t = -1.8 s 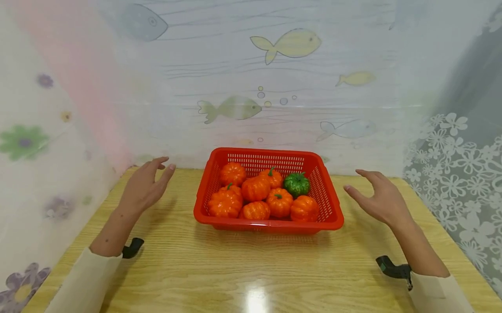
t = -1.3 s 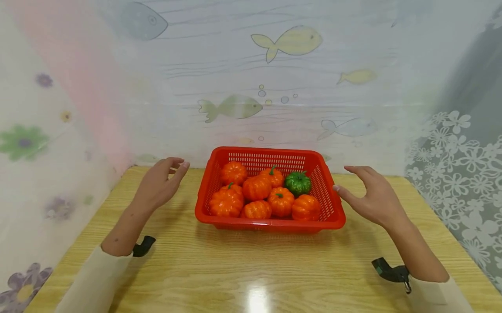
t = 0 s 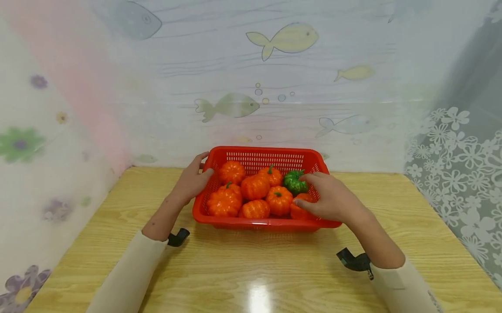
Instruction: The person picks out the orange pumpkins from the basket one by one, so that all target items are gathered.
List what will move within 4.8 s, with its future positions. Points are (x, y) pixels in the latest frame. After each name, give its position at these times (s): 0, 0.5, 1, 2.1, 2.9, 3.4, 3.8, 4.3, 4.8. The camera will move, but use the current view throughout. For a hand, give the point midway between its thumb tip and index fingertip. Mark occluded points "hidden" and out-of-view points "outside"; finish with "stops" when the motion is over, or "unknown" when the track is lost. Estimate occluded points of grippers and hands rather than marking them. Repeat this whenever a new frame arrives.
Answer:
small orange pumpkin: (303, 207) (304, 206) (304, 205) (315, 192) (328, 167) (340, 162) (345, 165) (344, 173) (343, 178)
right hand: (295, 192) (294, 200) (295, 204) (309, 190) (329, 164) (344, 160) (347, 163) (348, 173) (347, 178)

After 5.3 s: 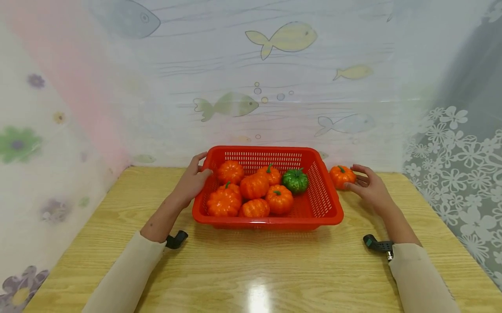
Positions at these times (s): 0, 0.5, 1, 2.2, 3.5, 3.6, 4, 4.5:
right hand: (347, 175) (347, 166) (337, 162) (291, 181) (275, 197) stops

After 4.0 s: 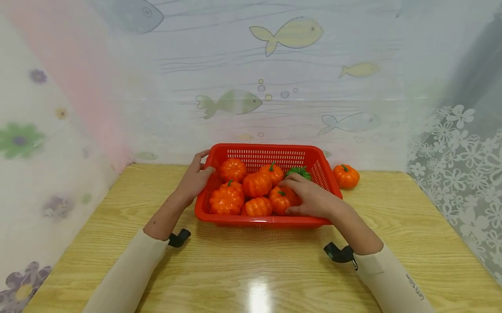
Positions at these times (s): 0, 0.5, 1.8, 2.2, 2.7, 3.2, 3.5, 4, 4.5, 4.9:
small orange pumpkin: (282, 200) (283, 201) (292, 191) (301, 181) (326, 164) (358, 155) (365, 155) (373, 161) (373, 171) (372, 175)
right hand: (279, 199) (280, 199) (290, 191) (301, 181) (325, 165) (356, 153) (364, 154) (372, 158) (373, 168) (372, 173)

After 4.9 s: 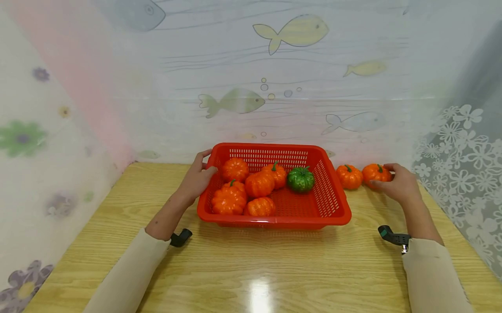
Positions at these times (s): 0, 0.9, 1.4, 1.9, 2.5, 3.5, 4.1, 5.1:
right hand: (376, 173) (375, 169) (365, 152) (337, 156) (308, 167) (265, 178) (253, 182) (259, 179)

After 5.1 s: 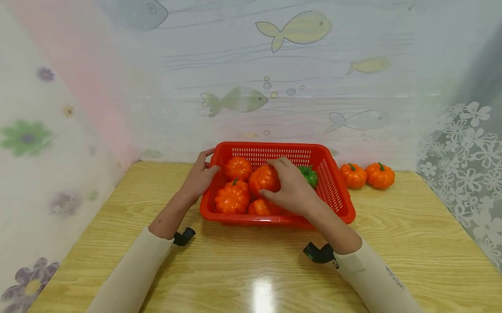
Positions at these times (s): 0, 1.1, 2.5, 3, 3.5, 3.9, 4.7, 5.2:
small orange pumpkin: (264, 181) (293, 175) (357, 167) (374, 162) (387, 160) (396, 162) (406, 167) (411, 172)
right hand: (261, 178) (289, 172) (351, 161) (369, 155) (382, 154) (390, 156) (402, 163) (408, 170)

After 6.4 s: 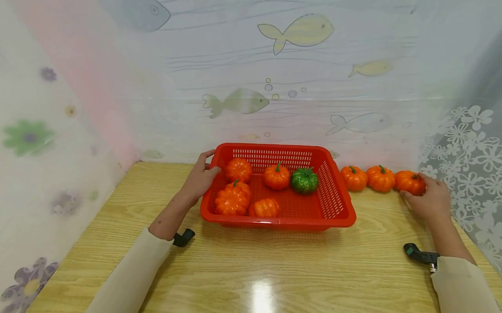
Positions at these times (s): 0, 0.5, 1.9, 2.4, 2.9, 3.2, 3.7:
right hand: (412, 183) (412, 183) (355, 163) (324, 175) (294, 186) (279, 190) (267, 197)

